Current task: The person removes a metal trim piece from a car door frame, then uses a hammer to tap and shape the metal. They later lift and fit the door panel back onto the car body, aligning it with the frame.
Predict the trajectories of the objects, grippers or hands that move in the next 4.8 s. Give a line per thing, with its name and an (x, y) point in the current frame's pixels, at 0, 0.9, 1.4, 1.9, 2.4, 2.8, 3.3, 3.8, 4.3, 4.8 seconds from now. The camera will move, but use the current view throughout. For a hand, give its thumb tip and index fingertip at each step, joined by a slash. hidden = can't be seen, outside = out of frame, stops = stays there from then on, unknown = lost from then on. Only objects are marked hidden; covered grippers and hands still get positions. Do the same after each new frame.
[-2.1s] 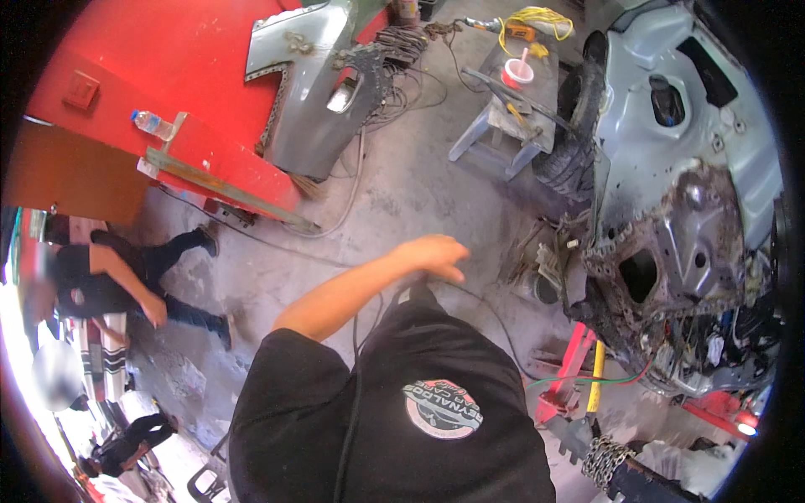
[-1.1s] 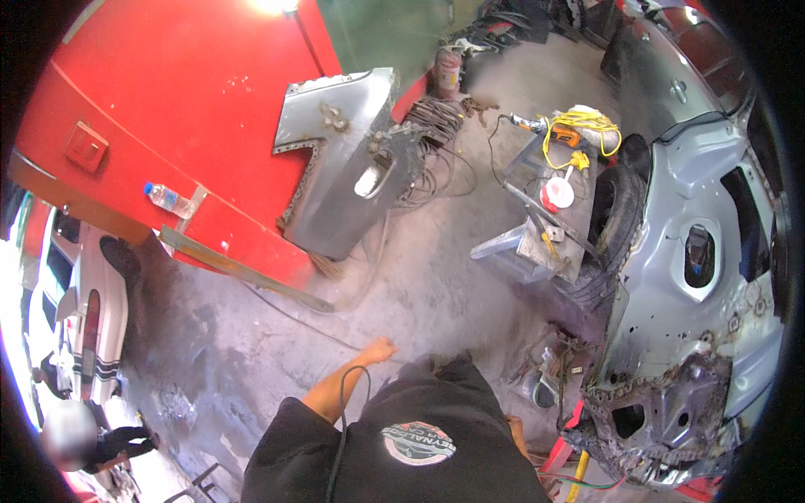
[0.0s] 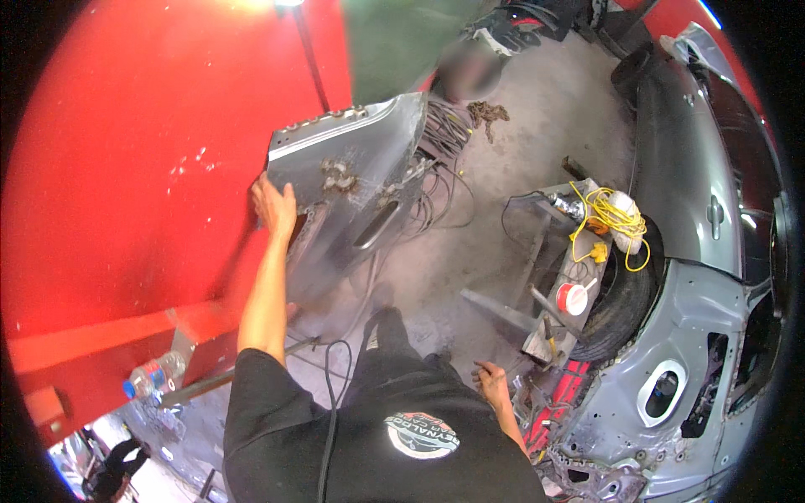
gray car quarter panel: (346, 199) (403, 243) (411, 254) (416, 250) (417, 248) (412, 252) (420, 255) (433, 246) (429, 250) (452, 273)
left hand: (288, 185)/(262, 173) (397, 291)/(382, 291) (412, 317)/(407, 306) (411, 317)/(417, 292) (409, 315)/(418, 292) (403, 324)/(411, 292) (422, 263)/(421, 262) (473, 245)/(469, 234) (436, 270)/(438, 255) (434, 378)/(429, 360)
right hand: (481, 371)/(476, 363) (472, 327)/(468, 320) (439, 297)/(444, 293) (420, 304)/(433, 298) (406, 301)/(430, 287) (404, 301)/(412, 305) (418, 313)/(431, 314) (409, 310)/(446, 282) (485, 302)/(487, 284) (521, 264)/(505, 220)

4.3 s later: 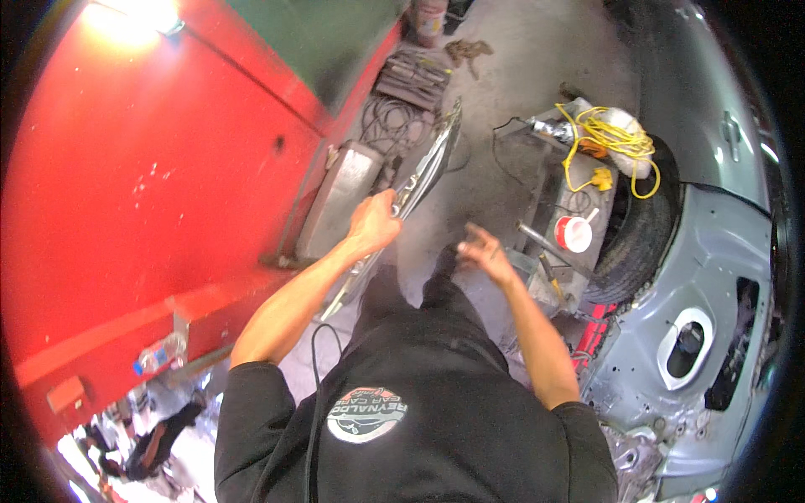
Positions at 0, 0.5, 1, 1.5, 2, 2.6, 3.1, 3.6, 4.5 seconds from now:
gray car quarter panel: (400, 199) (423, 226) (426, 247) (393, 280) (426, 310) (446, 355) (465, 351) (463, 353) (502, 418)
left hand: (391, 219)/(394, 203) (362, 333)/(353, 314) (380, 340)/(371, 324) (401, 351)/(395, 339) (443, 400)/(454, 375) (411, 262)/(443, 255) (442, 272)/(441, 272) (419, 268)/(421, 266) (497, 406)/(506, 406)
right hand: (460, 247)/(468, 227) (475, 200)/(461, 154) (487, 215)/(479, 174) (482, 196)/(482, 165) (480, 316)/(516, 267) (477, 423)/(497, 395) (498, 418)/(520, 403) (497, 412)/(511, 404) (508, 391)/(497, 371)

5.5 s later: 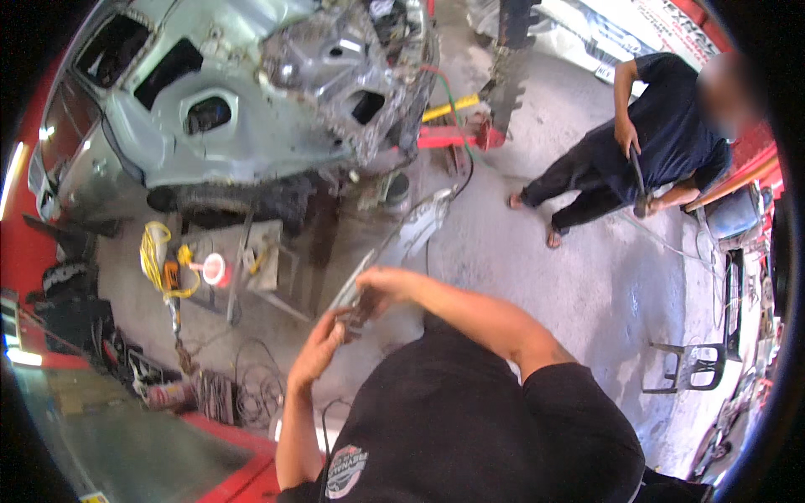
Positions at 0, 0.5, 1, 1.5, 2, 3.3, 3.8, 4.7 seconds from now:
gray car quarter panel: (384, 258) (389, 209) (391, 184) (383, 185) (376, 192) (403, 188) (418, 209) (435, 233)
locking pliers: hidden hidden hidden hidden hidden (484, 192) (500, 222) (466, 240)
left hand: (342, 324)/(351, 310) (351, 268)/(358, 248) (408, 204)/(400, 200) (405, 209)/(397, 206) (413, 211)/(402, 208) (390, 196)/(390, 183) (434, 211)/(435, 201) (436, 261)/(442, 231)
right hand: (354, 287)/(350, 301) (358, 240)/(353, 259) (388, 207)/(388, 225) (390, 67)/(388, 65) (371, 83)/(366, 81) (484, 211)/(468, 204) (504, 240)/(492, 229) (492, 262)/(481, 237)

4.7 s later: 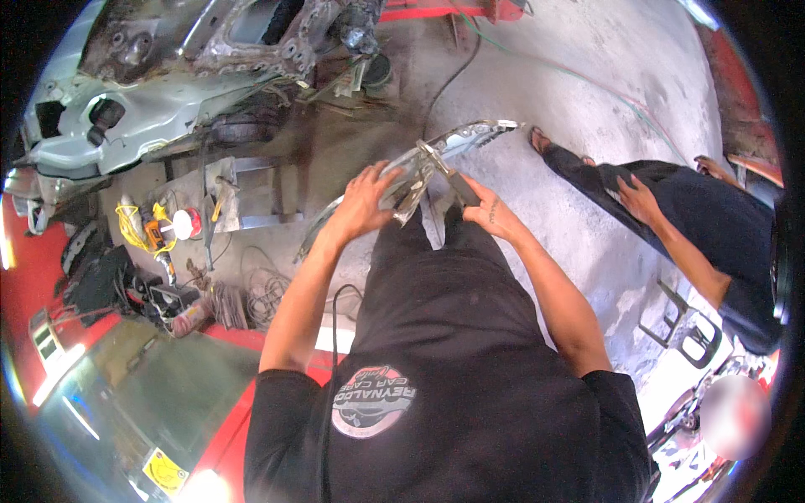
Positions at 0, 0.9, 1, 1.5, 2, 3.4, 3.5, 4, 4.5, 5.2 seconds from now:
gray car quarter panel: (390, 174) (404, 153) (409, 149) (408, 149) (408, 147) (407, 146) (407, 146) (407, 146) stops
locking pliers: (435, 180) (476, 174) (476, 171) (474, 153) stops
left hand: (392, 210)/(399, 170) (379, 180)/(391, 150) (380, 177)/(391, 147) (376, 182)/(395, 146) (376, 181)/(394, 150) (377, 179)/(396, 147) (377, 179)/(395, 148) (379, 179)/(394, 148) (381, 178)/(395, 148) (386, 183)/(401, 151)
right hand: (466, 214)/(458, 173) (473, 199)/(482, 177) (479, 194)/(484, 170) (481, 174)/(482, 148) (478, 170)/(479, 145) (478, 169)/(478, 147) (478, 168)/(477, 146) (479, 167)/(477, 146) (479, 167)/(479, 149) (477, 174)/(479, 159)

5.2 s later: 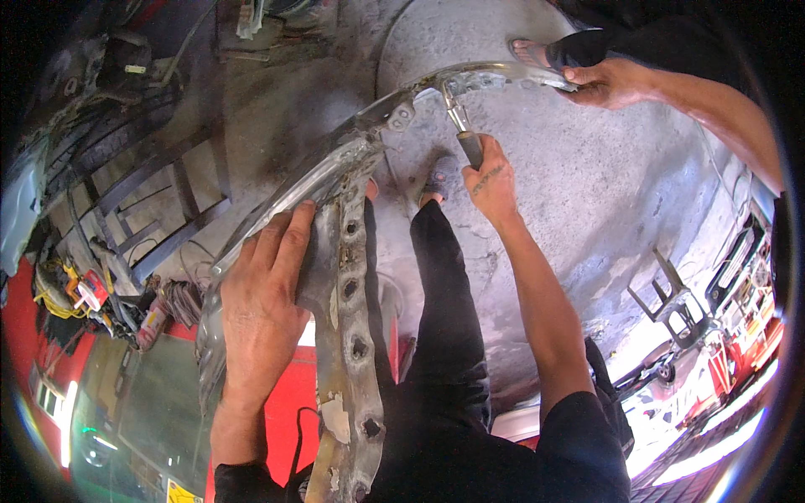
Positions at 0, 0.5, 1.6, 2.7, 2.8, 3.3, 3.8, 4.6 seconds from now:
locking pliers: (462, 126) (460, 127) (475, 121) (475, 127) (476, 127) (491, 122) (491, 120) (491, 129)
right hand: (474, 167)/(477, 138) (473, 173)/(478, 140) (481, 159)/(490, 118) (480, 175)/(488, 148) (482, 171)/(489, 139) (492, 161)/(502, 122) (494, 158)/(501, 126) (493, 177)/(500, 153)

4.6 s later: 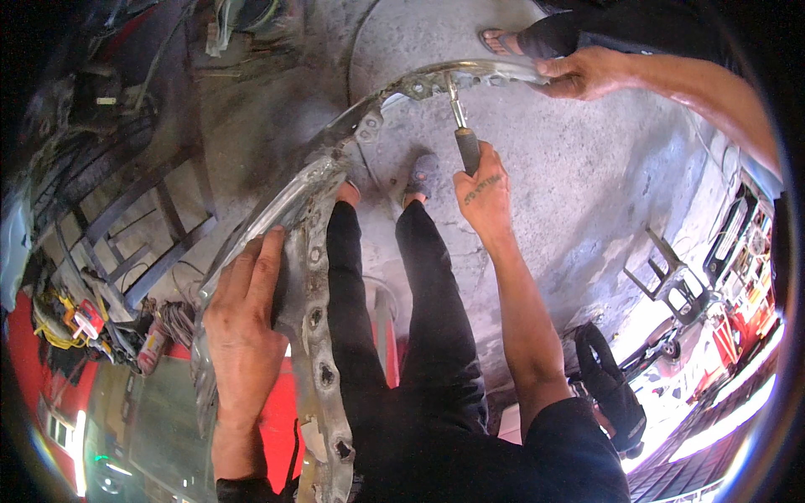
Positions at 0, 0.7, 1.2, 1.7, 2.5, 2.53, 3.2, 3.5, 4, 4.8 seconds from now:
locking pliers: (462, 123) (473, 117) (473, 117) (474, 123) (485, 121) (485, 120) (486, 122) (486, 126) (498, 124) (497, 122)
left hand: (263, 301)/(274, 226) (246, 308)/(269, 227) (254, 305)/(273, 227) (263, 306)/(279, 232) (246, 305)/(270, 231) (247, 306)/(270, 231) (254, 306)/(274, 232) (255, 307)/(275, 232) (247, 304)/(270, 232) (247, 304)/(271, 233)
right hand: (467, 172)/(473, 146) (475, 158)/(485, 118) (475, 158)/(482, 129) (474, 174)/(483, 149) (483, 161)/(495, 124) (482, 160)/(495, 124) (483, 164)/(491, 140) (482, 174)/(491, 149) (490, 165)/(505, 130) (489, 161)/(503, 127)

